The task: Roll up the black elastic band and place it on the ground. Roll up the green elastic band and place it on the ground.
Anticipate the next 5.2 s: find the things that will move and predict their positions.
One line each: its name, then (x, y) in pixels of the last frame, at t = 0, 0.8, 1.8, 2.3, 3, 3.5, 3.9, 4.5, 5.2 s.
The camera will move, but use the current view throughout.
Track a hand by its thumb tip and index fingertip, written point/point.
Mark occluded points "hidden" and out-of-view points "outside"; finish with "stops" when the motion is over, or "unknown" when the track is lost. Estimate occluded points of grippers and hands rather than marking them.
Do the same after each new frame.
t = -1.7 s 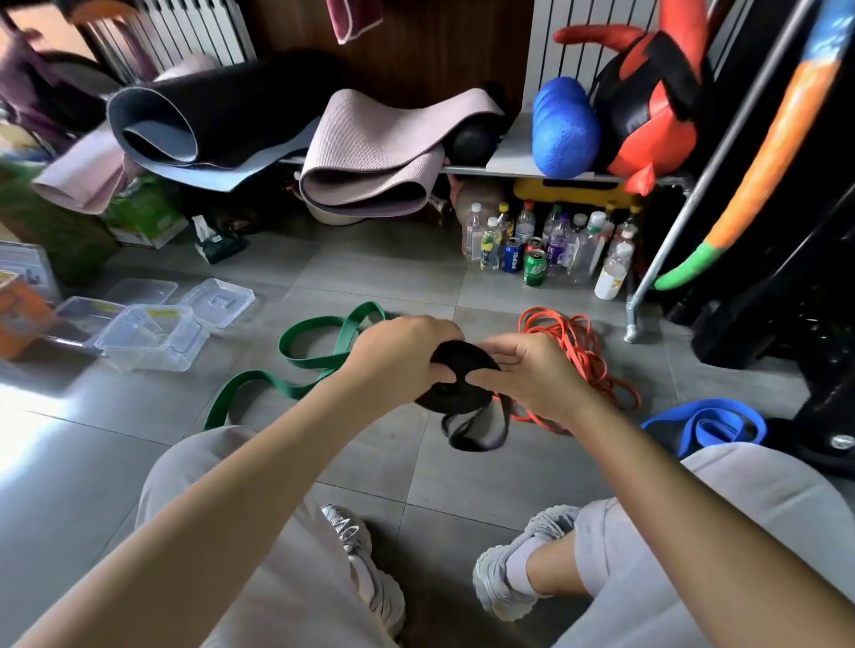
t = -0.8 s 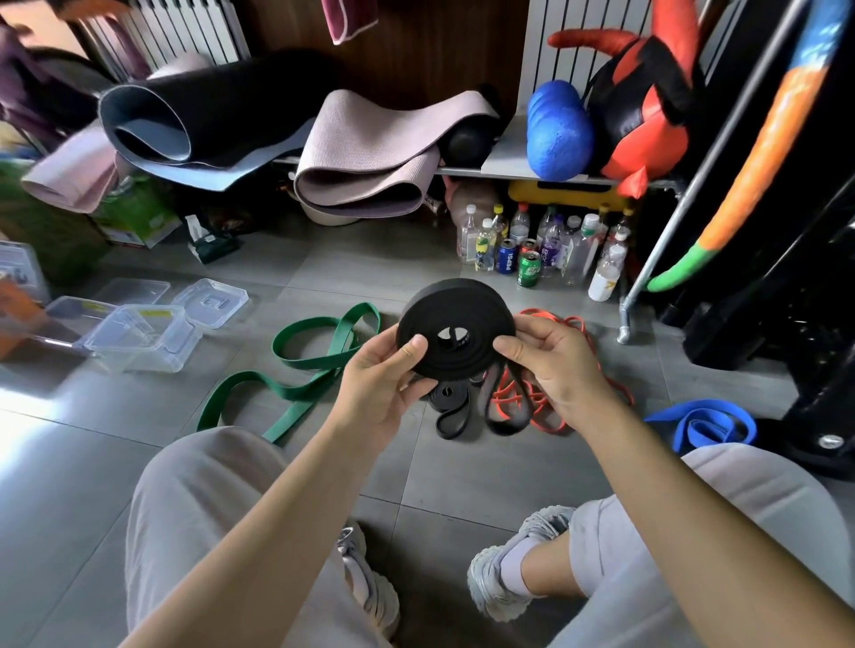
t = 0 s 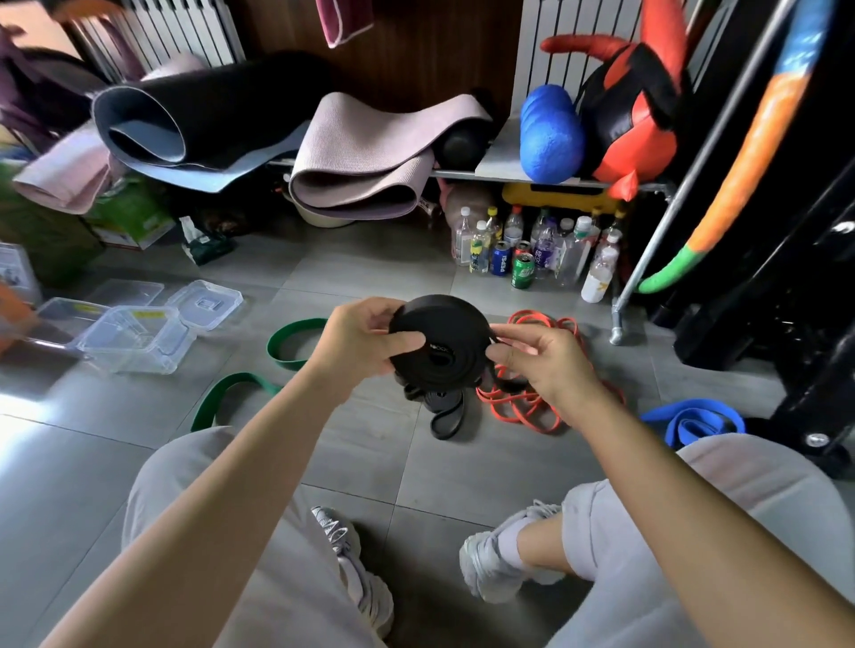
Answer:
black elastic band: (441, 345) (411, 275) (378, 392) stops
green elastic band: (278, 363) (278, 363) (278, 363) (278, 363) (323, 361) (287, 324) (275, 314) (352, 285) (392, 418)
left hand: (421, 340)/(418, 313) (404, 263)/(400, 251) (367, 397)/(361, 394) (351, 391)/(336, 383) (311, 365)/(311, 372) (283, 283)/(264, 276) (301, 255)/(288, 225) (248, 208)/(239, 187) (396, 433)/(399, 383)
right hand: (485, 350)/(483, 322) (411, 270)/(433, 260) (384, 394)/(398, 391) (392, 398)/(400, 391) (401, 380)/(399, 377) (403, 325)/(406, 319) (296, 343)/(309, 249) (317, 320)/(316, 341) (407, 451)/(389, 400)

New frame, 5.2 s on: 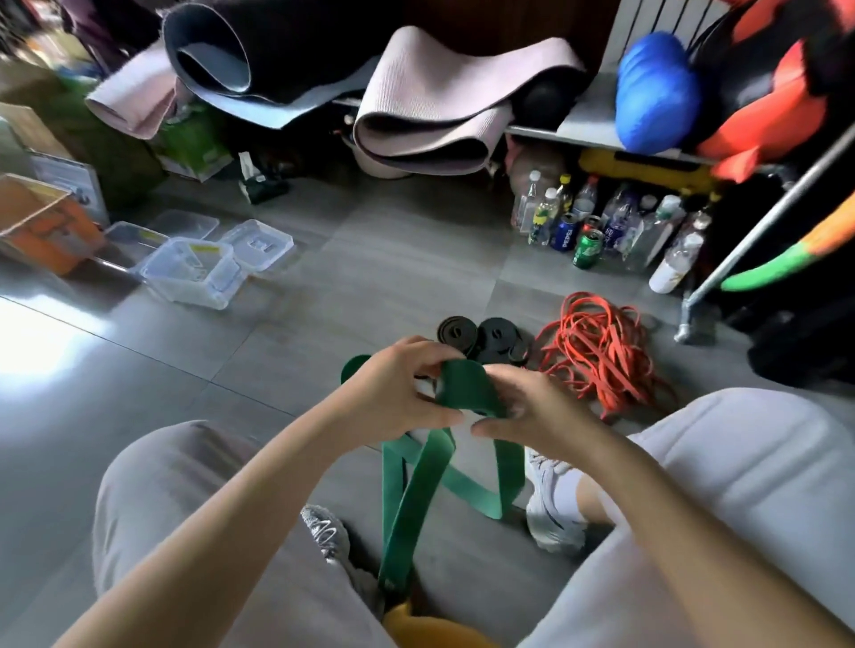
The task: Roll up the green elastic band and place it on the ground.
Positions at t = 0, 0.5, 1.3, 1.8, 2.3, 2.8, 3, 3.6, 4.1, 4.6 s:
green elastic band: (461, 401) (448, 436) (464, 463) (465, 466) (473, 485) (472, 478) (467, 463) (450, 444) (461, 479) (458, 454)
left hand: (463, 417)/(471, 364) (458, 454)/(459, 395) (431, 452)/(430, 463) (453, 454)/(467, 463) (479, 531)/(469, 449) (489, 509)/(477, 453) (467, 501)/(468, 445) (464, 490)/(461, 429) (459, 500)/(451, 457) (463, 494)/(466, 427)
right hand: (469, 435)/(455, 379) (451, 495)/(448, 435) (486, 488)/(472, 439) (460, 494)/(456, 433) (460, 512)/(452, 456) (465, 521)/(464, 444) (467, 514)/(458, 437) (452, 483)/(447, 429) (462, 506)/(452, 457) (469, 498)/(456, 434)

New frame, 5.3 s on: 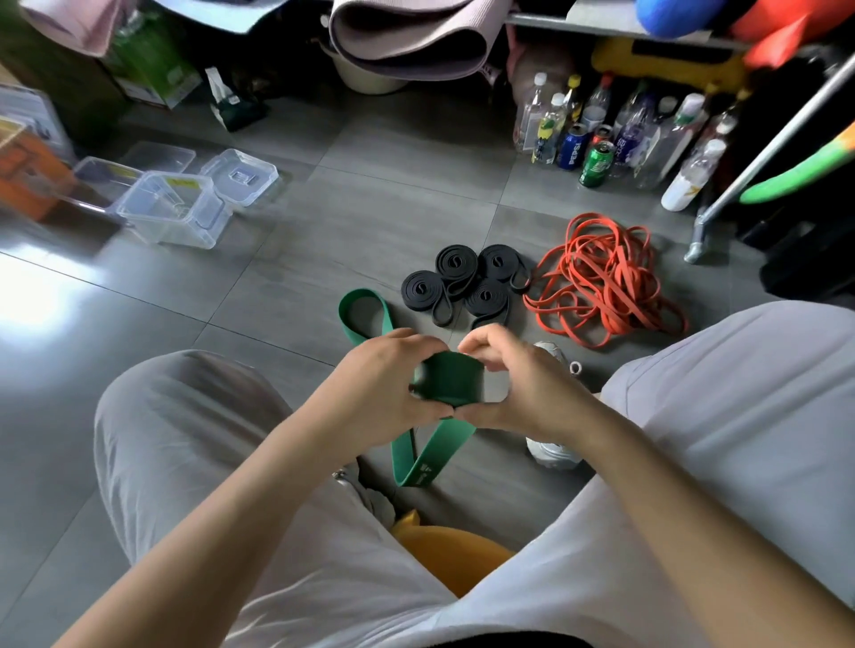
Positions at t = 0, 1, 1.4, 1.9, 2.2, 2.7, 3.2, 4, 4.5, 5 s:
green elastic band: (449, 379) (451, 368) (460, 284) (434, 149) (412, 173) (445, 318) (453, 342) (447, 319) (452, 300) (440, 292)
left hand: (453, 403)/(453, 345) (449, 388)/(456, 324) (466, 316)/(461, 237) (407, 210)/(389, 139) (391, 212)/(374, 150) (447, 346)/(448, 287) (461, 377)/(468, 309) (451, 357)/(434, 283) (450, 326)/(451, 269) (442, 318)/(431, 274)
right hand: (456, 412)/(454, 355) (450, 395)/(444, 348) (449, 377)/(442, 327) (523, 187)/(519, 164) (504, 253)/(527, 240) (455, 367)/(448, 310) (458, 377)/(455, 336) (461, 357)/(456, 308) (454, 339)/(454, 284) (444, 320)/(444, 285)

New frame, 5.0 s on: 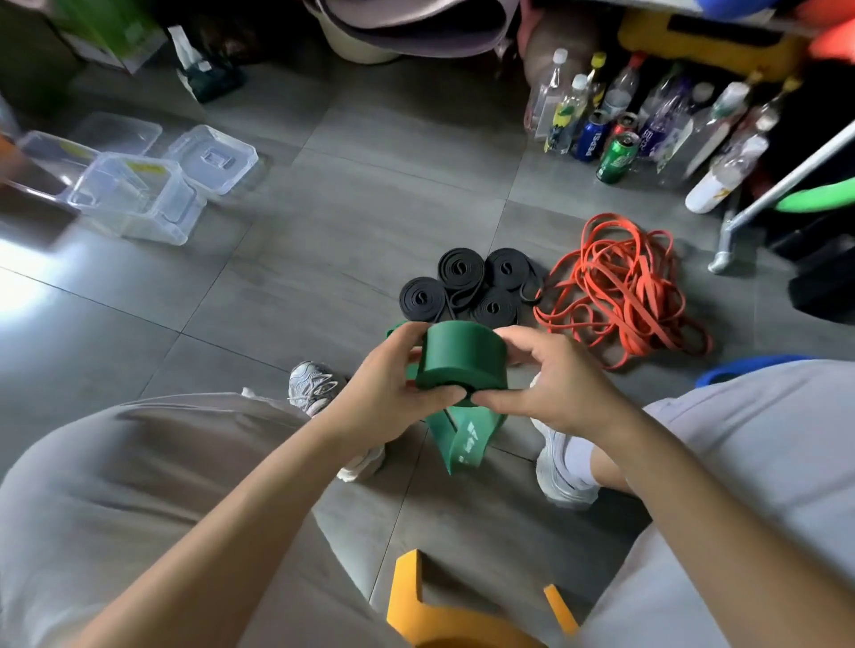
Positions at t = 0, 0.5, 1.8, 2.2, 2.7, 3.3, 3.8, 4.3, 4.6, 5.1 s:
green elastic band: (462, 359) (469, 388) (470, 337) (483, 357) (511, 402) (503, 399) (510, 398) (516, 356) (524, 398) (492, 405)
left hand: (465, 393)/(451, 334) (460, 413)/(458, 352) (477, 389)/(457, 302) (497, 410)/(458, 238) (514, 444)/(508, 358) (502, 431)/(452, 297) (505, 437)/(495, 353) (518, 420)/(501, 338) (545, 442)/(490, 280) (492, 457)/(466, 364)
right hand: (468, 398)/(468, 350) (479, 420)/(470, 357) (502, 399)/(495, 306) (507, 414)/(504, 338) (527, 478)/(515, 351) (518, 439)/(509, 364) (536, 459)/(525, 356) (565, 421)/(564, 325) (558, 451)/(559, 349) (552, 465)/(533, 365)

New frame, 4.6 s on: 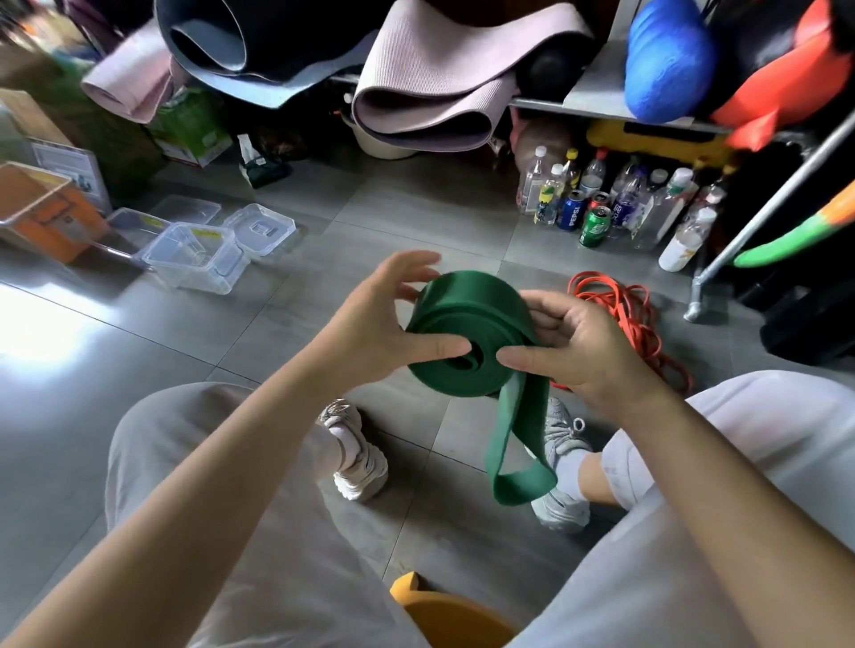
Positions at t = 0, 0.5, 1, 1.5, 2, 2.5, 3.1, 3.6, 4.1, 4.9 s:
green elastic band: (470, 334) (453, 347) (462, 322) (446, 353) (470, 305) (469, 351) (448, 305) (417, 216) (396, 327) (388, 358)
left hand: (478, 350)/(450, 264) (451, 377)/(435, 318) (452, 334)/(445, 307) (447, 377)/(440, 324) (464, 332)/(446, 283) (462, 369)/(497, 300) (443, 301)/(413, 253) (412, 214)/(388, 164) (392, 322)/(374, 310) (393, 358)/(368, 345)
right hand: (492, 368)/(494, 307) (496, 392)/(482, 324) (517, 350)/(499, 307) (479, 373)/(471, 316) (514, 340)/(504, 272) (488, 368)/(486, 301) (497, 326)/(508, 271) (427, 224)/(455, 197) (399, 326)/(419, 322) (394, 358)/(411, 360)

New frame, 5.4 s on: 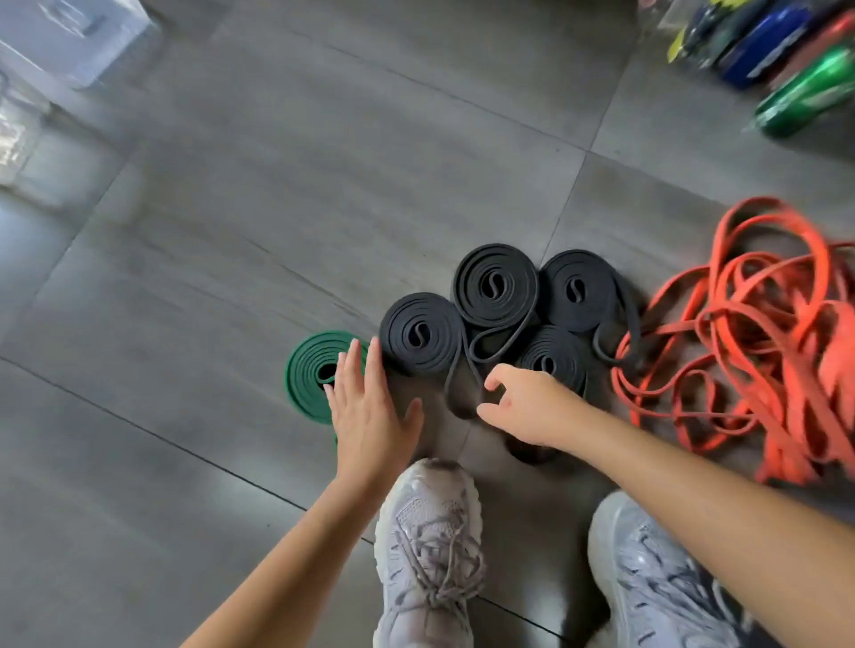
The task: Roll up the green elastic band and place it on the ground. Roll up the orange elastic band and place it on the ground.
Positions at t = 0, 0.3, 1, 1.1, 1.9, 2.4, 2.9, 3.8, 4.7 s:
orange elastic band: (761, 347) (761, 347) (813, 367) outside (752, 373) outside hidden hidden hidden
left hand: (413, 397)/(369, 339) (574, 407)/(551, 336) (778, 437)/(783, 354) (852, 454)/outside (668, 435)/(688, 416) outside unknown
right hand: (477, 405)/(484, 386) (692, 446)/(694, 419) outside outside (700, 516)/(708, 481) outside unknown

